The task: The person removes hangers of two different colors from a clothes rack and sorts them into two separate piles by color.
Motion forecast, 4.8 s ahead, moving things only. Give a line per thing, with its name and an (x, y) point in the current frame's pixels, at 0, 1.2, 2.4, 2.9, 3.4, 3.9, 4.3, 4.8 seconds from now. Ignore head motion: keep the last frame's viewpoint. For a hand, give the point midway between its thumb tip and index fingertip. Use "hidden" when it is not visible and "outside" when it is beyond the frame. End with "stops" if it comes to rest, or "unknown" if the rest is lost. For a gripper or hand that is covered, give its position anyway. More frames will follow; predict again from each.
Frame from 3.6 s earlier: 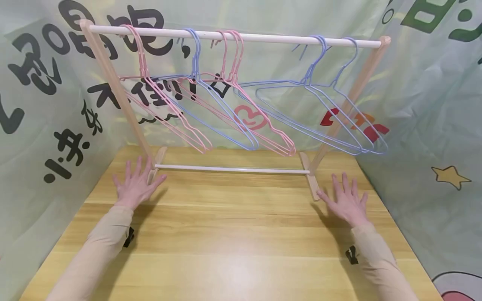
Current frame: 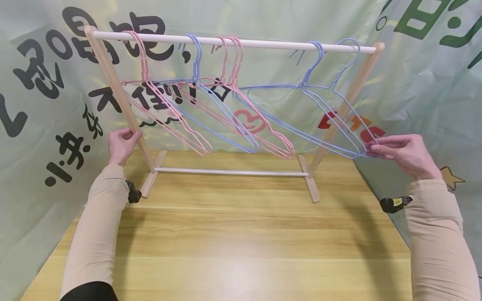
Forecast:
blue wire hanger: (333, 109) (350, 111) (368, 129) (377, 137) (395, 140) (414, 140) (386, 154) (364, 170)
right hand: (378, 145) (396, 150) (393, 183) (392, 196) (390, 200) (391, 202) (387, 207) (382, 222)

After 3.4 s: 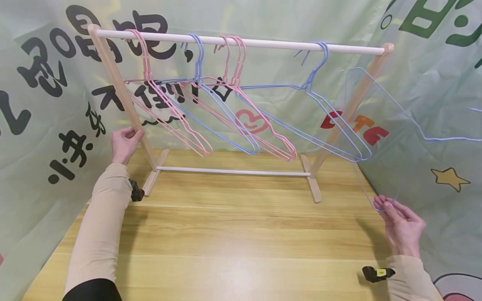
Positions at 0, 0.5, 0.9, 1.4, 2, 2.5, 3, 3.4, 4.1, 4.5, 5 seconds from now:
blue wire hanger: (399, 140) (418, 140) (390, 154) (367, 171) (353, 184) (346, 198) stops
blue wire hanger: (312, 111) (312, 111) (312, 111) (312, 111) (312, 111) (312, 111) (312, 111) (309, 112) (313, 111) (319, 111) (328, 103)
right hand: (393, 201) (394, 203) (390, 208) (385, 223) (375, 234) (376, 231) (382, 163) (366, 151) (369, 148) (375, 150) (372, 154)

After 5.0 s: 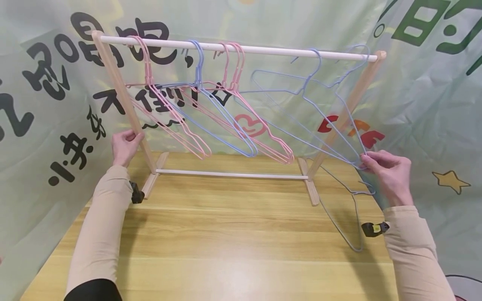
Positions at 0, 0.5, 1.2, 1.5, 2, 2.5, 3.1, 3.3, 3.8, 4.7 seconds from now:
blue wire hanger: (324, 107) (330, 101) (339, 108) (355, 120) (385, 135) (397, 149) (387, 168) (371, 175) (352, 192) (345, 201)
right hand: (367, 157) (367, 154) (371, 166) (374, 183) (388, 201) (394, 214) (395, 227) (387, 230) (375, 234) (370, 193)

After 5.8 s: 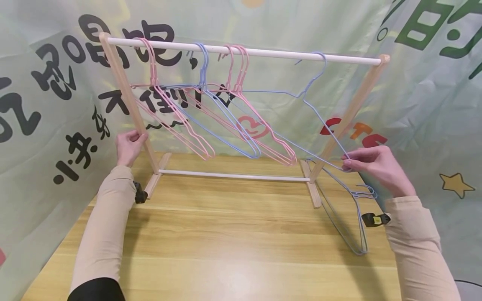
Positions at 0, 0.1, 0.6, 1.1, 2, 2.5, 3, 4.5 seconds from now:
blue wire hanger: (300, 120) (300, 120) (299, 118) (301, 114) (304, 110) (316, 125) (348, 146) (363, 177)
right hand: (348, 163) (348, 163) (345, 161) (340, 161) (335, 165) (339, 181) (353, 205) (374, 229)

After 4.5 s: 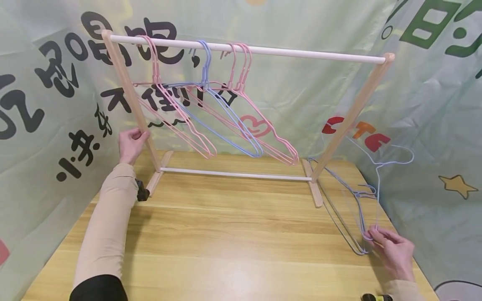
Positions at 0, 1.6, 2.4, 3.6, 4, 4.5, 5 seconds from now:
blue wire hanger: (365, 177) (354, 201) stops
pink wire hanger: (244, 115) (244, 115) (244, 114) (255, 111) (255, 109) (257, 108) (262, 125)
right hand: (376, 229) (372, 224) (284, 140) (287, 143) (285, 143) (284, 144) (290, 160)

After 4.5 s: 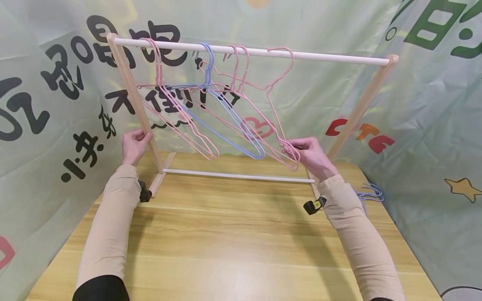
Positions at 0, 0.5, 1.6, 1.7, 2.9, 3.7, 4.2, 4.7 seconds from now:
pink wire hanger: (259, 110) (265, 126) (249, 196) (245, 199) (219, 224) stops
right hand: (287, 146) (293, 162) (285, 214) (283, 217) (262, 236) (270, 205) (289, 145) (280, 142)

